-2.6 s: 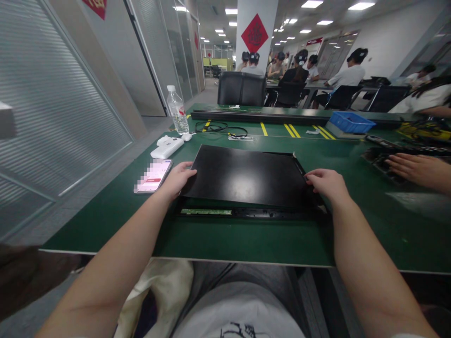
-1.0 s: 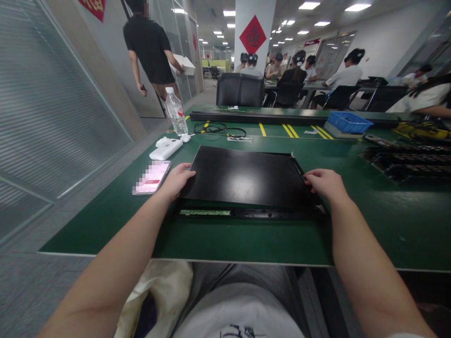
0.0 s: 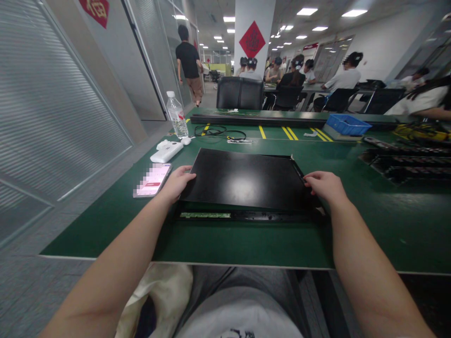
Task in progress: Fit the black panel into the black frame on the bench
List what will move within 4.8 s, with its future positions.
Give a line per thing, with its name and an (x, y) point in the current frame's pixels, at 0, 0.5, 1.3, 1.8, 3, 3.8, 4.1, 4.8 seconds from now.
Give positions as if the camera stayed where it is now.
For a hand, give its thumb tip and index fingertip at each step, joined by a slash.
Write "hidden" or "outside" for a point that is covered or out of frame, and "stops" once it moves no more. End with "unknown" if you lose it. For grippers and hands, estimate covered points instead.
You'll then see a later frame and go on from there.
left hand: (197, 176)/(197, 168) (196, 176)/(197, 167) (195, 173)/(197, 166) (196, 176)/(196, 169) (200, 182)/(197, 183) stops

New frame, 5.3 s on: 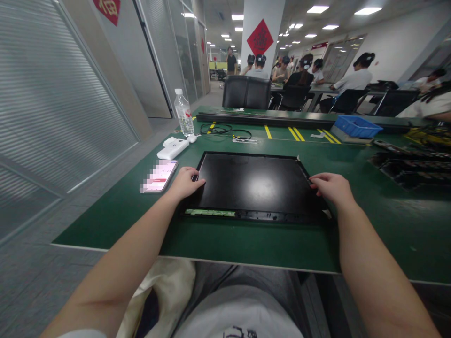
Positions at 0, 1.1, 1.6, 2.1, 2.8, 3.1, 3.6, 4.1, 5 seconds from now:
left hand: (204, 181)/(201, 178) (205, 182)/(201, 177) (206, 183)/(205, 174) (215, 197)/(217, 190) (208, 207)/(217, 192) (203, 207)/(216, 190) (205, 206)/(217, 192) (209, 201)/(217, 186) (194, 181)/(200, 174)
right hand: (313, 183)/(309, 181) (313, 182)/(310, 181) (313, 182)/(309, 182) (312, 180)/(308, 181) (302, 183)/(297, 179) (301, 183)/(295, 179) (300, 184)/(295, 183) (303, 182)/(298, 181) (313, 189)/(306, 181)

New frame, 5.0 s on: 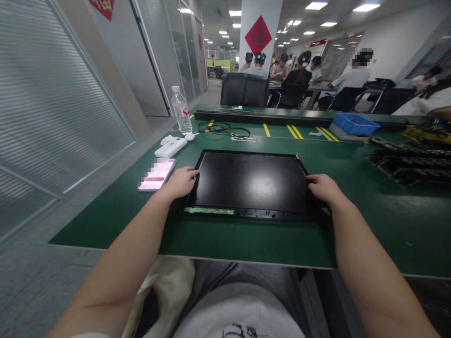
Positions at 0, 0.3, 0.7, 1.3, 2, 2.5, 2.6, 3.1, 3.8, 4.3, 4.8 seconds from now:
left hand: (192, 180)/(198, 172) (192, 180)/(200, 173) (192, 181)/(200, 173) (192, 181)/(199, 173) (192, 180)/(194, 173) (191, 177)/(198, 170) (192, 176)/(197, 168) (195, 176)/(195, 164) (197, 170)/(194, 163) (202, 168)/(201, 163) (196, 172)/(202, 165)

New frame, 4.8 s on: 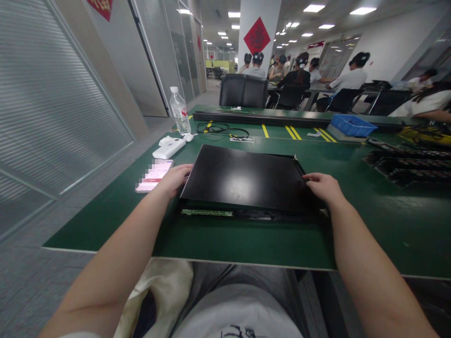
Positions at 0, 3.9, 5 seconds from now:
black glossy panel: (247, 177) (345, 168) hidden
left hand: (195, 173)/(200, 166) (204, 181)/(206, 180) (205, 180)/(207, 181)
right hand: (308, 183)/(303, 179) (349, 185)/(356, 178) unknown

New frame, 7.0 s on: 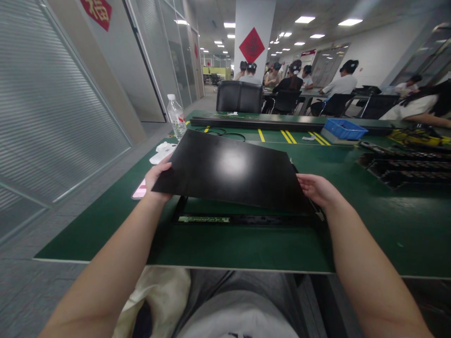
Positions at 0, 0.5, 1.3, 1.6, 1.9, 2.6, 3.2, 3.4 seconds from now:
black glossy panel: (233, 171) (234, 171) (238, 175) (238, 176) (239, 176) (242, 178) stops
left hand: (173, 164)/(179, 149) (180, 168)/(184, 156) (185, 170)/(187, 161) (188, 172)/(189, 163) (189, 173)/(190, 164) (194, 175)/(194, 166) stops
right hand: (297, 178)/(295, 176) (301, 177)/(298, 173) (302, 176)/(302, 176) (304, 175)/(304, 175) (305, 177)/(305, 176) (306, 178)/(306, 177) stops

